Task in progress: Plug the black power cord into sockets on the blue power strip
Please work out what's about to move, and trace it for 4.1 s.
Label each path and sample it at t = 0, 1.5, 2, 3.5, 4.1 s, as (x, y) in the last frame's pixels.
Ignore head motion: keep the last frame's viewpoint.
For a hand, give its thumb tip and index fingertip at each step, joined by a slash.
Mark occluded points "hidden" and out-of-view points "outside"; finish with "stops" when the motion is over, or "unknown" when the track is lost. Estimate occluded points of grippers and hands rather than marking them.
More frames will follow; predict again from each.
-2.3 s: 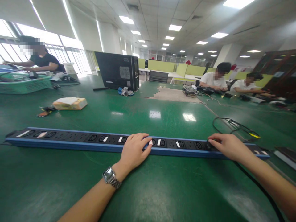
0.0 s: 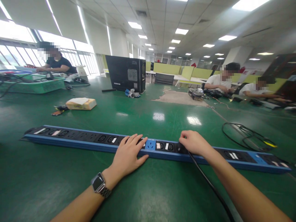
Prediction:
black power cord with plug: (182, 148) (183, 144) (115, 125) (150, 144) (111, 130)
left hand: (146, 155)/(148, 139) (192, 146)/(193, 156) (115, 123)/(115, 134) (153, 144)/(154, 155) (111, 130)/(108, 143)
right hand: (181, 139)/(182, 143) (186, 143)/(184, 145) stops

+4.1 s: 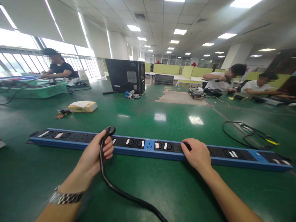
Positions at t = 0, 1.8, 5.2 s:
black power cord with plug: (110, 131) (70, 135) (110, 129)
left hand: (110, 131)/(107, 144) (70, 134)/(63, 143) (105, 134)/(112, 137)

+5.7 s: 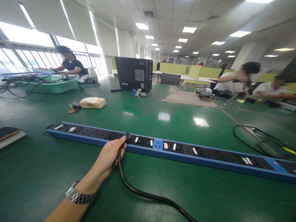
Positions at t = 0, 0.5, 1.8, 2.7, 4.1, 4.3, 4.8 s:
black power cord with plug: (127, 137) (130, 139) (159, 144) (192, 149) (189, 149) stops
left hand: (128, 137)/(126, 148) (131, 136)/(128, 148) (163, 142)/(162, 154) (200, 152)/(197, 162) (184, 157)/(181, 145) (187, 159)/(186, 146) (186, 158)/(186, 146)

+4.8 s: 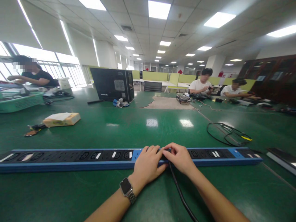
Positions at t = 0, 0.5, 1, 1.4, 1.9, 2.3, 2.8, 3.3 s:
black power cord with plug: (167, 154) (167, 153) (208, 149) (206, 151) stops
right hand: (164, 151)/(164, 150) (165, 150)/(163, 151) (207, 145)/(204, 146) (206, 147)/(201, 147) (206, 148)/(201, 150) (204, 150)/(201, 152) (204, 150)/(201, 148) (204, 148)/(204, 149)

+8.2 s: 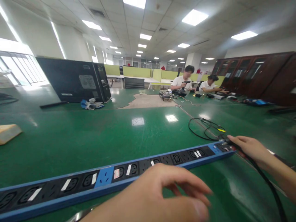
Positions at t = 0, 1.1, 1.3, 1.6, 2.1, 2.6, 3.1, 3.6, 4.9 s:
black power cord with plug: (228, 141) (222, 145) (221, 145) (222, 145) (222, 144) (213, 148) (211, 149) stops
left hand: (184, 196)/(185, 177) (153, 176)/(152, 155) stops
right hand: (227, 136)/(231, 147) (215, 143)/(221, 149) (214, 144)/(220, 149) (214, 144)/(221, 149) (213, 145)/(220, 150) (211, 142)/(219, 149) (209, 143)/(215, 148) stops

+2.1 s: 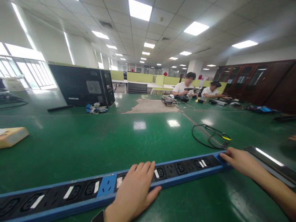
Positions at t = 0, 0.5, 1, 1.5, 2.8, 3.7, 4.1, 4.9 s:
black power cord with plug: (228, 154) (219, 158) (217, 159) (216, 158) (216, 158) (216, 158) (217, 159) (193, 165)
right hand: (219, 154)/(226, 160) (217, 151)/(225, 160) (214, 152)/(221, 158) (213, 152)/(220, 158) (215, 153)/(221, 159) (214, 152)/(221, 158) (213, 155)/(220, 160) (190, 156)/(200, 165)

